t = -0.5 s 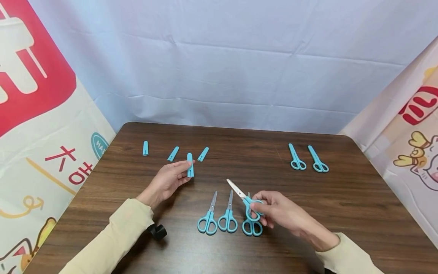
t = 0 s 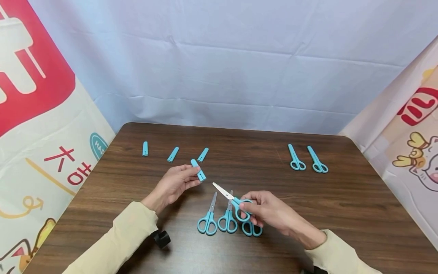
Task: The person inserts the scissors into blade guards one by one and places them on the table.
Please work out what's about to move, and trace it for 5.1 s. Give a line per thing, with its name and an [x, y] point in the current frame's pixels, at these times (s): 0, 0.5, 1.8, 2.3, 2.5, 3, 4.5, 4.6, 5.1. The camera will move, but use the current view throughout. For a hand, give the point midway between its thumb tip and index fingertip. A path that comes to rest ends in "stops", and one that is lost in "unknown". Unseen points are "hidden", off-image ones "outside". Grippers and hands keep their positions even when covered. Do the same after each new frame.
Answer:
blue-handled scissors: [234, 201] [231, 200] [231, 193] [233, 193] [233, 193] [229, 190] [278, 155] stops
blue blade guard: [198, 170] [206, 175] [213, 175] [215, 176] [216, 179] [218, 179] [277, 150] stops
left hand: [205, 170] [212, 175] [222, 175] [225, 175] [226, 178] [226, 179] [180, 168] [181, 168] [190, 163]
right hand: [244, 207] [242, 207] [242, 202] [245, 204] [246, 204] [241, 200] [288, 159] [289, 160] [290, 165]

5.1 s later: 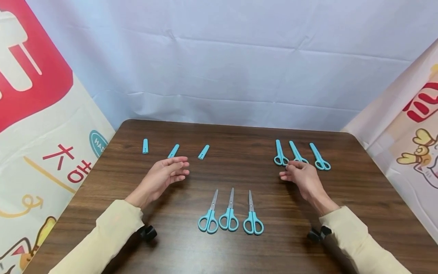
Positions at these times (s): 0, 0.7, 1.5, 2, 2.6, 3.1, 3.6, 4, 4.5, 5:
blue-handled scissors: [252, 214] [252, 214] [252, 214] [251, 211] [257, 209] [258, 209] [258, 209] [255, 207] [258, 200] [257, 194]
left hand: [190, 161] [198, 150] [206, 151] [209, 153] [209, 155] [209, 156] [209, 158] [207, 153] stops
right hand: [292, 163] [271, 207] [260, 223] [263, 221] [270, 220] [269, 219] [269, 221] [266, 219] [269, 205] [267, 199]

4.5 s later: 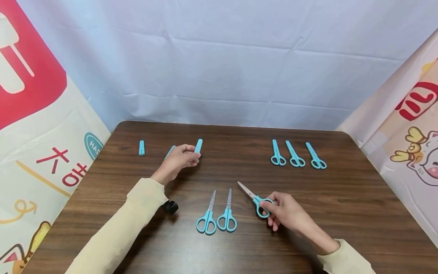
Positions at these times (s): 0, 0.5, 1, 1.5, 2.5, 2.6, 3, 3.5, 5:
blue-handled scissors: [256, 199] [254, 193] [244, 191] [236, 188] [233, 184] [233, 183] [233, 182] [234, 183] [228, 180]
blue blade guard: [198, 148] [198, 150] [201, 151] [205, 157] [217, 167] stops
left hand: [204, 152] [205, 152] [207, 151] [212, 156] [226, 165] [227, 165] [226, 167] [227, 168] [228, 170]
right hand: [266, 205] [265, 199] [255, 198] [247, 195] [244, 191] stops

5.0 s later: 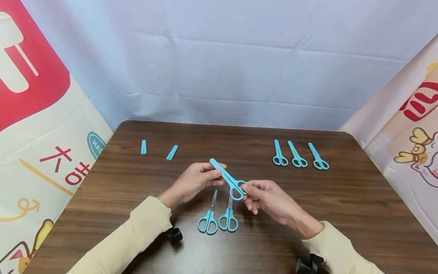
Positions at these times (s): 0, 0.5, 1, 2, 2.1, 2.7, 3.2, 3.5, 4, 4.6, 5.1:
blue-handled scissors: [229, 180] [248, 164] [261, 152] [255, 151] stops
blue blade guard: [219, 169] [243, 154] [259, 146] stops
blue-handled scissors: [229, 211] [229, 211] [229, 211] [229, 211] [229, 211] [229, 211] [229, 211] [229, 211] [231, 209] [231, 206] [237, 204]
left hand: [229, 170] [224, 174] [206, 174] [170, 163] [168, 161] [169, 150] [173, 149] [175, 150] [178, 153] stops
right hand: [246, 190] [260, 173] [270, 157] [267, 164] [264, 168] [249, 200] [241, 219] [238, 222] [241, 221] [244, 216] [252, 213]

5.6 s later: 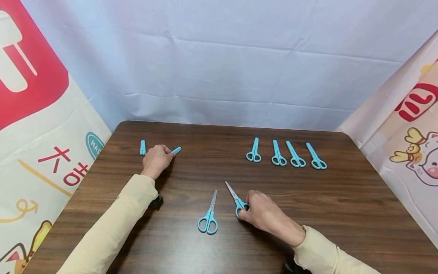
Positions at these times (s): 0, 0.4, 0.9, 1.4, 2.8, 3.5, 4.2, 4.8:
blue-handled scissors: [237, 201] [240, 200] [241, 200] [242, 197] [220, 186] [222, 178] [223, 182] [220, 177]
blue blade guard: [174, 152] [174, 150] [179, 152] [181, 153] [207, 167] [207, 162] [210, 166] [210, 165]
left hand: [177, 154] [177, 153] [184, 151] [188, 151] [214, 166] [215, 161] [218, 165] [220, 166]
right hand: [252, 211] [253, 211] [253, 211] [250, 205] [228, 196] [232, 188] stops

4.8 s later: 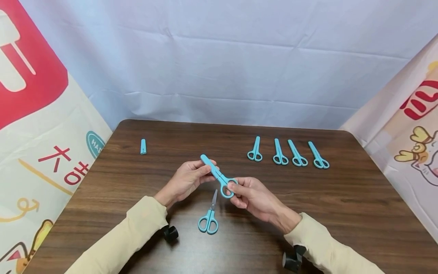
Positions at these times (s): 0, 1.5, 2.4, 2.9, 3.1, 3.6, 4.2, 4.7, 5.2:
blue-handled scissors: [220, 177] [236, 149] [231, 146] stops
blue blade guard: [210, 165] [233, 142] [231, 140] stops
left hand: [220, 166] [201, 162] [152, 155] [141, 153] [138, 149] [141, 145] [148, 146] stops
right hand: [232, 189] [247, 154] [241, 150] [235, 166] [231, 184] [222, 217] [218, 221] [218, 221] [225, 216]

